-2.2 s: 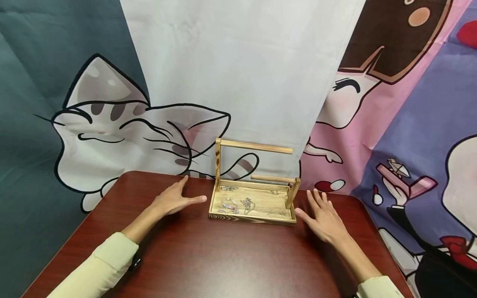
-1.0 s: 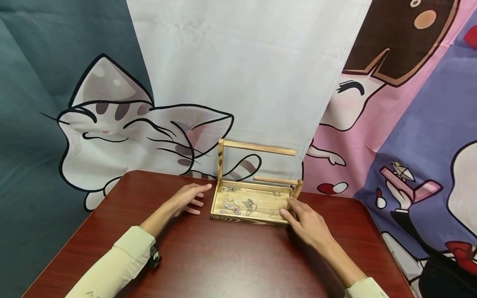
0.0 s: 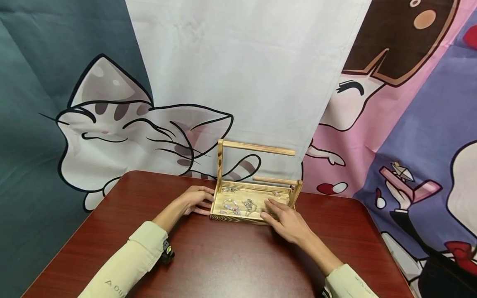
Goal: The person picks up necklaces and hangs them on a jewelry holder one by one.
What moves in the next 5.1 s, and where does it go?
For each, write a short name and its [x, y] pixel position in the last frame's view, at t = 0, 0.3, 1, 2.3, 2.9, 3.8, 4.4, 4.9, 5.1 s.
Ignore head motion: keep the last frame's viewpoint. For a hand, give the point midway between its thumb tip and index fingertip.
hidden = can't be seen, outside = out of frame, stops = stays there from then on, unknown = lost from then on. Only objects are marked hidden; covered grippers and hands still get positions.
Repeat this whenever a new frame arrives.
right hand: [263, 208] [260, 209] [247, 215] [251, 205] [257, 201] [260, 199] stops

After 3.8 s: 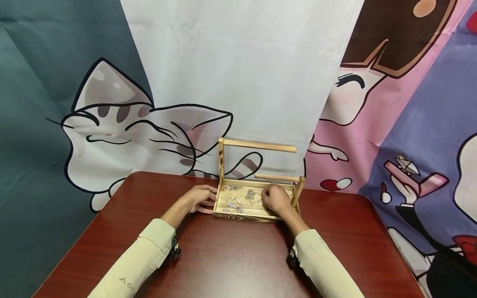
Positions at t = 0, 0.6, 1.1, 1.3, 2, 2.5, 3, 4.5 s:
right hand: [263, 197] [265, 197] [265, 199] [264, 197] [262, 196] [262, 194] [261, 189] [265, 164]

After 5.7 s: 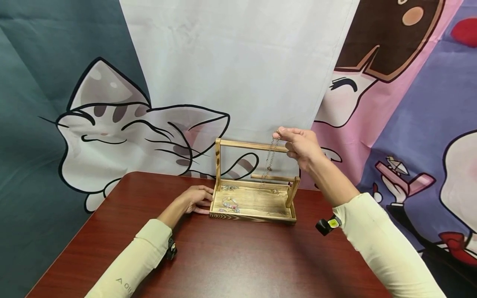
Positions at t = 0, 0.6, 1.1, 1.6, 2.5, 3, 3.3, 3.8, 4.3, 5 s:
silver chain necklace with pendant: [270, 161] [281, 152] [296, 139] [296, 145] [281, 152] [270, 158] [265, 159] [251, 164] [241, 164] [230, 167]
right hand: [277, 130] [290, 113] [305, 101] [305, 106] [290, 119] [276, 123] [267, 125] [255, 127] [242, 129] [228, 135]

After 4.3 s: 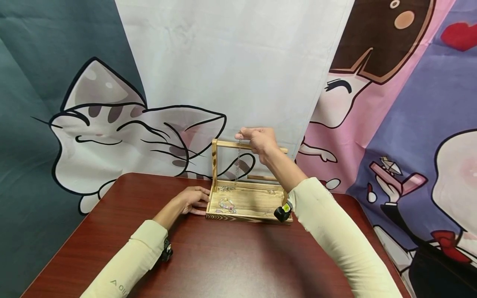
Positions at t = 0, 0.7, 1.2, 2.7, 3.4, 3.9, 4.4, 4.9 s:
silver chain necklace with pendant: [238, 165] [226, 167] [220, 168] stops
right hand: [238, 130] [225, 135] [219, 140] [225, 170] [226, 187] [225, 192] [222, 193] [221, 195]

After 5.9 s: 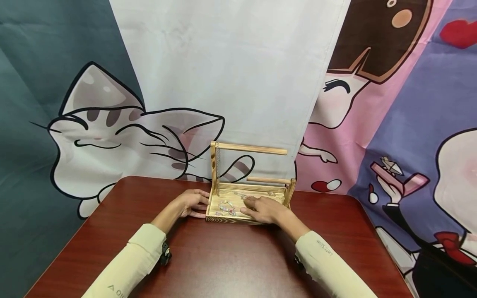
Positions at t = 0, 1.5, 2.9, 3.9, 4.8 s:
right hand: [241, 205] [242, 198] [249, 195] [240, 205] [242, 195]

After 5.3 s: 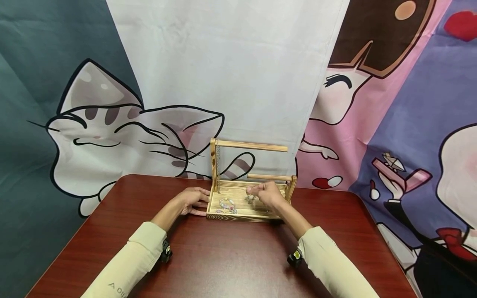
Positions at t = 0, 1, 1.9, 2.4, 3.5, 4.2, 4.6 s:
thin silver necklace with small charm: [250, 199] [250, 193] [258, 174] [267, 162] [289, 149] [286, 155] [280, 156]
right hand: [247, 191] [249, 175] [259, 154] [268, 137] [293, 123] [288, 129] [279, 131]

